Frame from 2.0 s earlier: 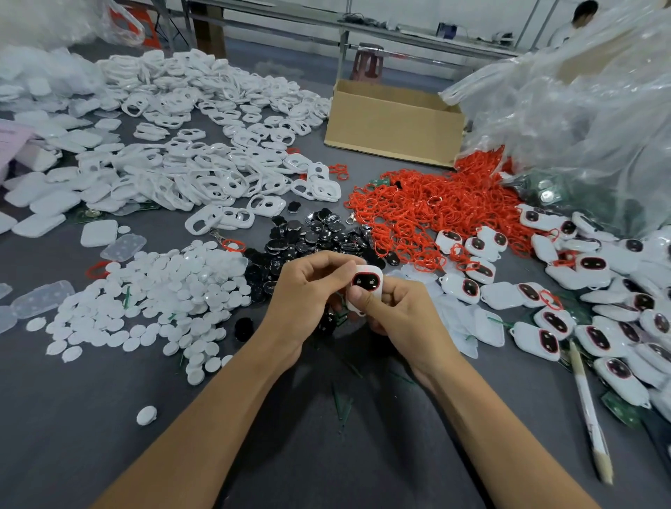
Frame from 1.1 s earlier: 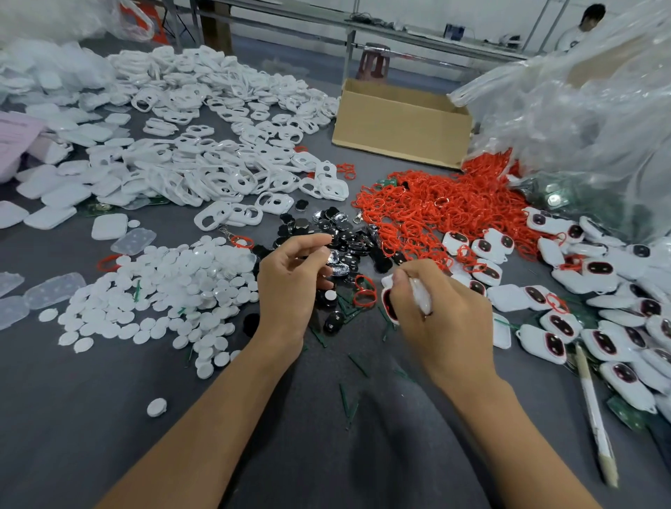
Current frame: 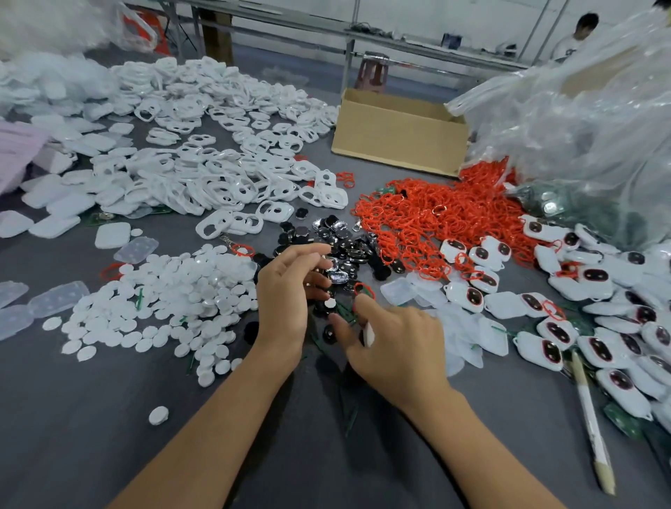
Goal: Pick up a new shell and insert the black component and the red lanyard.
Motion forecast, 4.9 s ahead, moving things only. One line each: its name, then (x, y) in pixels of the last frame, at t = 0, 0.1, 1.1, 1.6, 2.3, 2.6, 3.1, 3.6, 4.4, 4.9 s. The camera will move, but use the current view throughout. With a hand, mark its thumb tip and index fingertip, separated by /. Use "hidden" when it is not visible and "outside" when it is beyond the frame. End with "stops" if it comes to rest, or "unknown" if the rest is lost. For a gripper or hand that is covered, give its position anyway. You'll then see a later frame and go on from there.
assembled white tag with black face: (369, 334) (385, 320) (376, 285) (376, 293) (385, 292) (378, 290) (383, 283) (554, 254) hidden hidden
left hand: (313, 257)/(333, 248) (315, 258)/(332, 249) (331, 267)/(347, 258) (332, 266)/(346, 256) (379, 288)/(390, 267) (372, 286)/(384, 264) (355, 265)/(367, 256) (334, 252)/(346, 248) (331, 249)/(341, 250) (341, 254)/(351, 256)
right hand: (334, 320)/(368, 328) (346, 302)/(376, 312) (374, 296)/(367, 278) (377, 308)/(366, 288) (381, 307)/(374, 286) (376, 302)/(370, 282) (382, 295)/(375, 278) (545, 261)/(573, 242) (581, 299)/(579, 294) (541, 286)/(559, 264)

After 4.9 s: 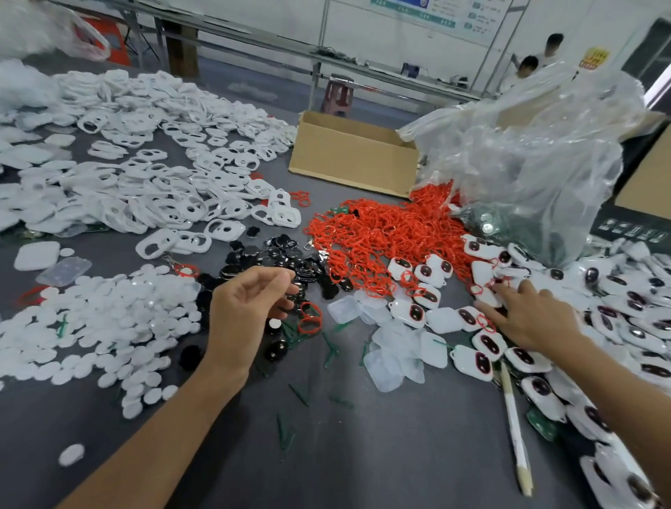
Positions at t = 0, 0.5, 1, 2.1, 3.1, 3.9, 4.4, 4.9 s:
assembled white tag with black face: (489, 343) (489, 343) (489, 343) (489, 343) (568, 262) hidden hidden hidden
assembled white tag with black face: (472, 362) (472, 362) (472, 362) (472, 362) (472, 362) (456, 333) (571, 278) hidden
right hand: (478, 302)/(493, 281) (543, 308)/(554, 303) (521, 365)/(496, 333) (528, 394)/(530, 373) (544, 260)/(551, 251) (444, 342)/(439, 323) (555, 274)/(563, 257) (467, 256)/(479, 246)

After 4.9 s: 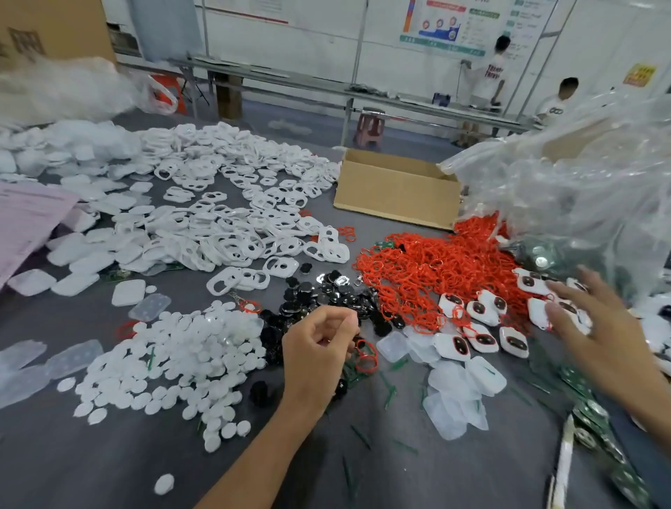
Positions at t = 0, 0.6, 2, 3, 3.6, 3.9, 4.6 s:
white front shell with openings: hidden (221, 275) (353, 360) (358, 380) (363, 379) (377, 379) (382, 379)
left hand: (354, 316)/(361, 321) (211, 286)/(217, 275) (380, 355)/(384, 356) (384, 358)/(386, 361) (381, 372)/(379, 346) (388, 383)/(379, 357) (392, 380)/(392, 353)
right hand: (528, 298)/(539, 286) (430, 356)/(409, 332) (393, 352)/(385, 357) (385, 360)/(396, 358) (385, 369)/(382, 355) (405, 354)/(405, 355) (396, 357)/(393, 358)

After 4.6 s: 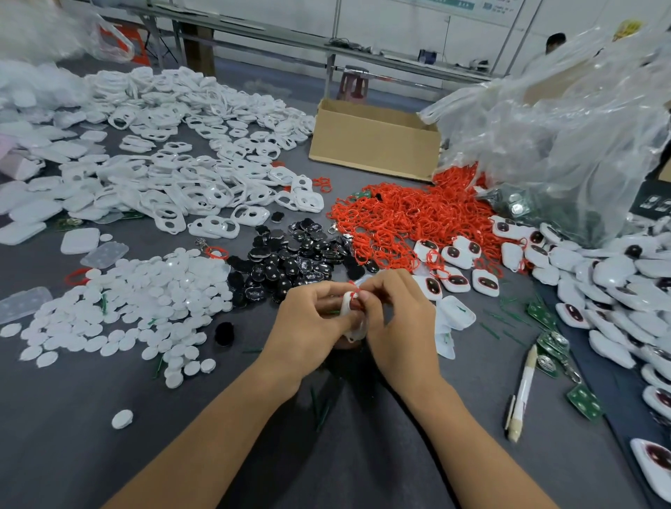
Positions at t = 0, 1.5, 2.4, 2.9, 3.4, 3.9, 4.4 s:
white front shell with openings: (353, 316) (361, 305) (359, 305) (352, 307) (353, 294) (355, 303) (350, 299)
red oval ring: (355, 300) (366, 296) (367, 295) (362, 291) (357, 287) hidden hidden
left hand: (362, 316)/(363, 290) (366, 295)/(379, 285) (364, 293)/(375, 284) (354, 290)/(366, 287) (349, 284)/(364, 274) (350, 287)/(365, 282) (353, 286)/(365, 280)
right hand: (367, 294)/(363, 294) (378, 287)/(369, 288) (380, 288)/(371, 287) (371, 292)/(363, 291) (361, 283)/(362, 264) (361, 284)/(351, 286) (357, 277)/(347, 283)

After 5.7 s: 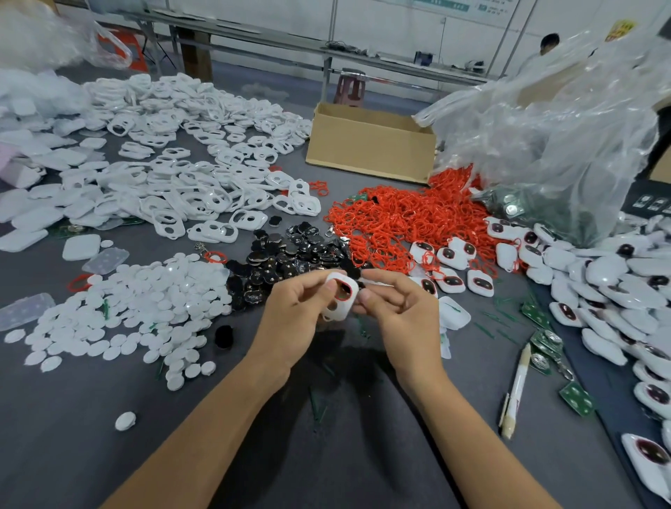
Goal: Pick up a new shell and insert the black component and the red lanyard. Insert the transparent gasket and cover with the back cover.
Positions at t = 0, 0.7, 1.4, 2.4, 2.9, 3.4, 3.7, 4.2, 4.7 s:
white front shell with openings: (339, 296) (349, 301) (358, 300) (349, 314) (347, 317) (344, 320) (350, 312) stops
red oval ring: (341, 290) (350, 293) (360, 292) hidden hidden hidden hidden hidden hidden
black oval faceplate: (361, 284) (351, 291) (360, 291) (340, 315) stops
small white round button: hidden hidden hidden hidden hidden (276, 272) (353, 301) (353, 314) (359, 316)
left hand: (334, 281)/(352, 274) (347, 292)/(352, 286) (345, 287)/(363, 289) (334, 310)/(349, 312) unknown
right hand: (361, 293)/(359, 277) (355, 291)/(366, 273) (371, 288)/(369, 271) (360, 289)/(363, 279) (218, 298)/(207, 294) (281, 274)/(275, 273) (359, 308)/(354, 306) (357, 317)/(350, 313) (360, 321)/(361, 300)

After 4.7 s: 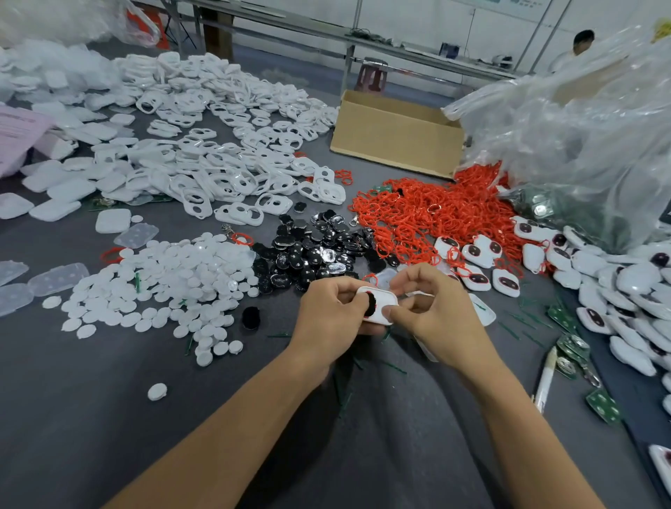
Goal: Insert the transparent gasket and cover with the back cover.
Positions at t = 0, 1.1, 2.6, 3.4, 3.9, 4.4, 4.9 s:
white front shell with openings: (376, 305) (377, 291) (377, 294) (381, 300) (383, 298) (378, 296) (376, 295)
black oval faceplate: (369, 304) (367, 291) (367, 294) (370, 298) (376, 295) (370, 291) (366, 289)
translucent gasket: hidden (439, 311) (419, 277) (389, 300) (386, 296) (379, 295) (376, 294)
left hand: (364, 295)/(380, 297) (385, 310)/(377, 279) (387, 313)/(383, 284) (391, 324)/(388, 286) (395, 319)/(387, 283) (379, 301)/(385, 284) (372, 299)/(379, 283)
right hand: (386, 313)/(389, 291) (432, 312)/(435, 308) (425, 286)/(432, 271) (403, 294)/(407, 287) (401, 288)/(407, 283) (399, 292)/(392, 284) (393, 286)/(394, 275)

